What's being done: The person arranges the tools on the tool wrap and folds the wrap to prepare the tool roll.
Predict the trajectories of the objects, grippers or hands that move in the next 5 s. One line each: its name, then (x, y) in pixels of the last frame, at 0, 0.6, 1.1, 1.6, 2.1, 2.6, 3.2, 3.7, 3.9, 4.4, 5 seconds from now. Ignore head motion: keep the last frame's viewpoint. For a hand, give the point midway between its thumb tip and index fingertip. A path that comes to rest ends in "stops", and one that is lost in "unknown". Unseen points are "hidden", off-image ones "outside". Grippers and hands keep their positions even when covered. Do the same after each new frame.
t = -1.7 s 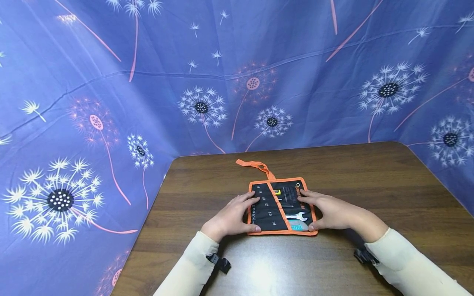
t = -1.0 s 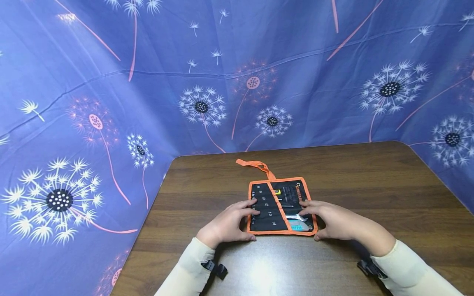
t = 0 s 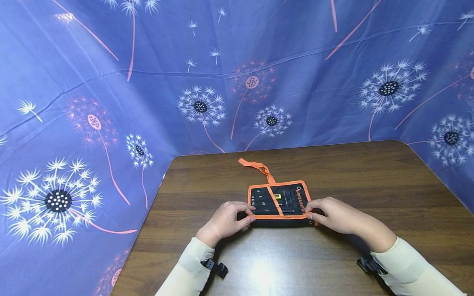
right hand: (312, 218) (313, 219) (313, 221) (311, 219) (310, 221) (310, 229) (312, 227) (312, 224) stops

